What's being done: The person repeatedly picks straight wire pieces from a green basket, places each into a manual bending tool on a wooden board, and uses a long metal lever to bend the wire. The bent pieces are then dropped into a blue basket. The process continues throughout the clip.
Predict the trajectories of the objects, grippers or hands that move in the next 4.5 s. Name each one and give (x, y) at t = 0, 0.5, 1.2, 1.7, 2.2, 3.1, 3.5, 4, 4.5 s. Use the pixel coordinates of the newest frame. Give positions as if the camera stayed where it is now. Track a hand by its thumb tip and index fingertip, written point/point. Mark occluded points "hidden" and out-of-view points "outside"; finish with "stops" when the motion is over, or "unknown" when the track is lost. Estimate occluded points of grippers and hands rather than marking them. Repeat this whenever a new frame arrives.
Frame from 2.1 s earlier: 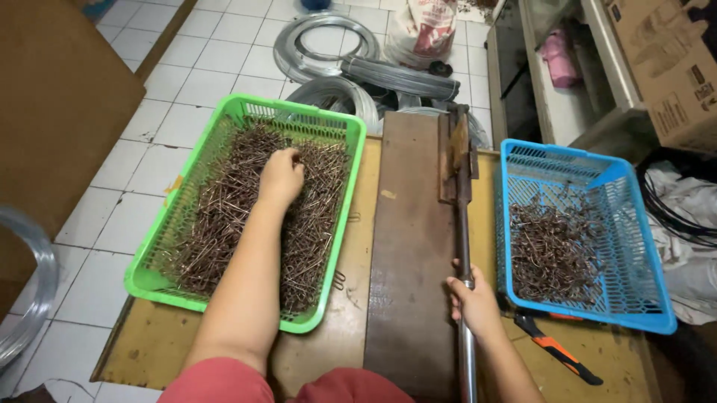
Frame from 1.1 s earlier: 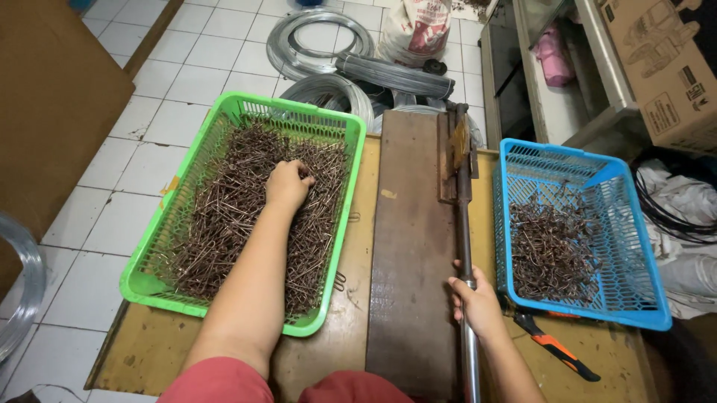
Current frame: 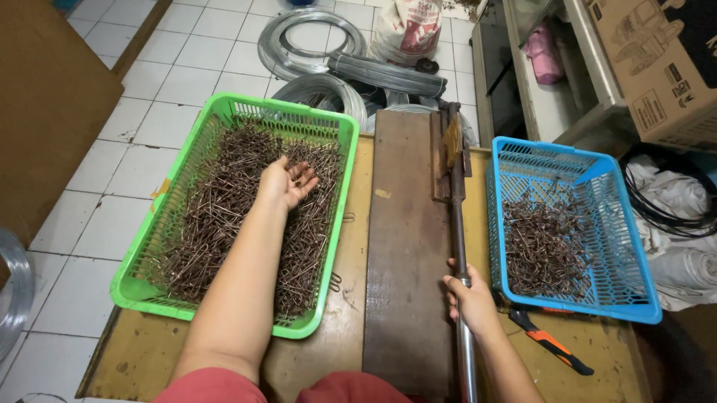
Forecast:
long metal lever: (459, 253) (460, 253) (490, 236) (493, 231) (486, 239) (467, 257) stops
copper-colored wire piece: (297, 171) (313, 155) (398, 172) (423, 165) (433, 161) (440, 165) (444, 166) (445, 165) (461, 164)
left hand: (285, 160)/(296, 162) (317, 157)/(318, 144) (390, 182)/(394, 173) (412, 166)/(416, 163) (429, 162)/(425, 153) (430, 163)/(433, 159) (432, 164)/(434, 160) (434, 165)/(435, 160) (441, 142)/(434, 125)
right hand: (447, 277)/(447, 262) (445, 277)/(451, 266) (490, 247)/(484, 221) (489, 247)/(484, 223) (480, 256)/(478, 231) (458, 274)/(469, 246) (454, 273)/(466, 245) stops

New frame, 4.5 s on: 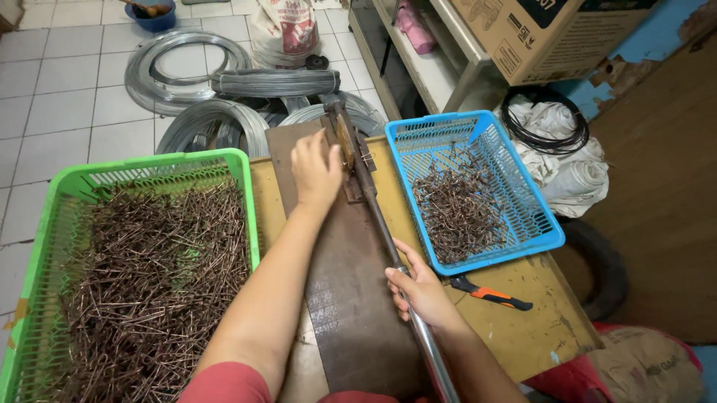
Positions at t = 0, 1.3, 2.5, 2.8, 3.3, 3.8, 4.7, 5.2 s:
long metal lever: (392, 251) (389, 253) (393, 257) (391, 257) (389, 253) (392, 257) (404, 221) (396, 255)
copper-colored wire piece: (356, 161) (356, 161) (356, 161) (356, 161) (356, 161) (349, 168) (348, 180) (348, 175)
left hand: (335, 146)/(322, 131) (447, 232)/(445, 213) (446, 234)/(446, 203) (442, 234)/(443, 202) (334, 181)/(334, 172) (335, 176)/(339, 161) (343, 179)/(344, 178) (339, 162)/(341, 168)
right hand: (386, 271)/(390, 239) (379, 272)/(389, 272) (387, 272)/(387, 269) (385, 273)/(388, 281) (384, 273)/(390, 251) (382, 275)/(390, 255) (407, 221)/(402, 207) (391, 262)/(392, 242)

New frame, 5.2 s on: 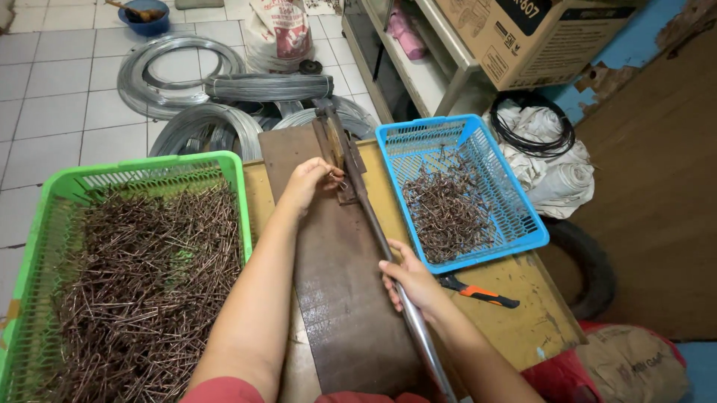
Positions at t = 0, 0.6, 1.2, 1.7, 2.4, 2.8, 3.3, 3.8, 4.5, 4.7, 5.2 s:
long metal lever: (387, 255) (387, 257) (388, 259) (387, 266) (382, 240) (380, 240) (381, 243) (380, 244) (381, 250) (383, 245) (380, 223)
copper-colored wire piece: (339, 179) (355, 206) (440, 236) hidden hidden hidden hidden hidden hidden hidden hidden
copper-colored wire piece: hidden hidden hidden hidden hidden hidden (200, 204) (227, 202) (295, 204) (312, 191) (330, 170)
left hand: (331, 166)/(333, 172) (359, 206)/(358, 206) (435, 238)/(443, 229) (425, 240)/(425, 218) (231, 223)/(186, 211) (235, 230)/(215, 219) (214, 201)/(207, 199) (224, 205)/(225, 194) (300, 208)/(297, 198) (305, 189)/(304, 188) (326, 165)/(328, 168)
right hand: (381, 263)/(382, 243) (379, 263)/(382, 250) (374, 264)/(383, 289) (377, 272)/(382, 290) (375, 258)/(374, 251) (372, 257)/(371, 251) (373, 258)/(372, 253) (373, 261)/(372, 256) (377, 264)/(382, 234) (382, 266)/(384, 236) (375, 249)/(381, 215)

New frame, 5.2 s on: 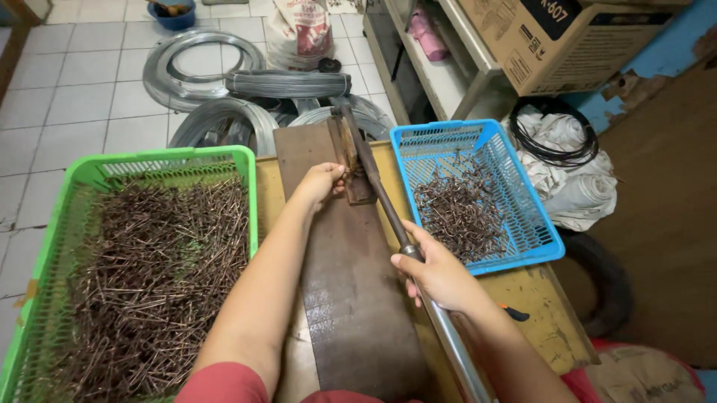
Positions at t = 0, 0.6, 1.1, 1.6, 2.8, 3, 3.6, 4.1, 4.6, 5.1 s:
long metal lever: (401, 233) (393, 249) (395, 255) (397, 253) (395, 252) stops
copper-colored wire piece: (348, 171) (351, 171) (351, 166) (351, 169) (355, 168) (356, 168) (359, 167) stops
left hand: (344, 167)/(347, 169) (344, 165)/(344, 169) (342, 159)/(340, 167) (340, 171)/(341, 176) (347, 169)/(346, 168) (346, 168)/(345, 167) (400, 176)/(398, 164) (450, 243)/(444, 218) (447, 245)/(448, 220) (447, 248)/(449, 224)
right hand: (395, 261)/(402, 223) (388, 277)/(395, 240) (387, 275)/(395, 241) (390, 276)/(396, 241) (388, 273)/(394, 239) (387, 273)/(394, 239) (388, 274)/(395, 241) (379, 280)/(389, 265) (381, 271)/(387, 268) (386, 276)/(388, 272)

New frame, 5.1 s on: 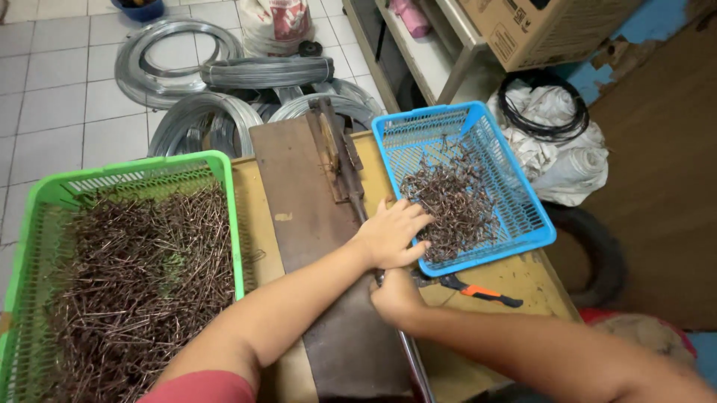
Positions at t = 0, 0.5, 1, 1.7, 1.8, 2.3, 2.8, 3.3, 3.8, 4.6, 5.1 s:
long metal lever: (374, 255) (375, 257) (374, 254) (375, 257) (376, 255) (379, 231) (377, 235) (377, 254) stops
copper-colored wire piece: (337, 166) (337, 166) (337, 166) (330, 168) (329, 168) (329, 177) (332, 175) (326, 170) (335, 173) (363, 197) (361, 184)
left hand: (429, 247)/(431, 221) (428, 246)/(430, 220) (328, 188)/(312, 171) (321, 166)/(325, 165) (320, 167)/(325, 165) (324, 177)/(323, 180) (330, 179)/(330, 180) (319, 166)/(327, 170) (324, 160)/(327, 161) (357, 215)/(372, 199) (352, 200)/(370, 172)
right hand: (370, 278)/(373, 272) (371, 277)/(374, 262) (371, 277)/(372, 267) (367, 281)/(374, 253) (367, 280)/(376, 248) (370, 250)/(382, 214) (369, 256)/(377, 223) (366, 273)/(375, 244) (367, 270)/(372, 253) stops

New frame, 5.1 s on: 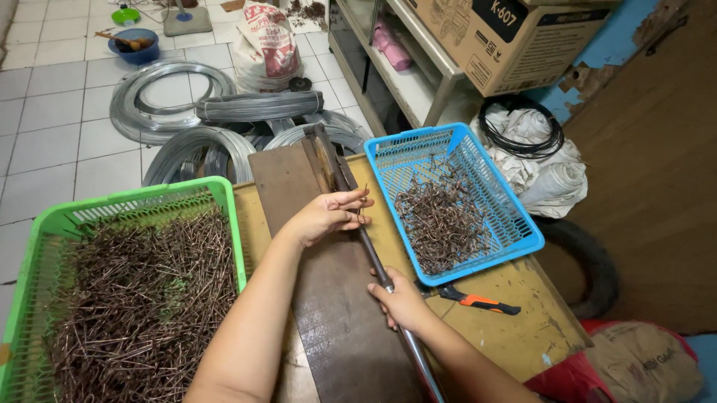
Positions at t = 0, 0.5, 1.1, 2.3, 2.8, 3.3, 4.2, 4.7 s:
left hand: (353, 219)/(369, 192) (355, 218)/(367, 188) (358, 224)/(367, 189) (361, 200)/(362, 188) (231, 226)/(211, 206) (227, 278)/(208, 281) (218, 287)/(214, 280) (191, 267)/(183, 261)

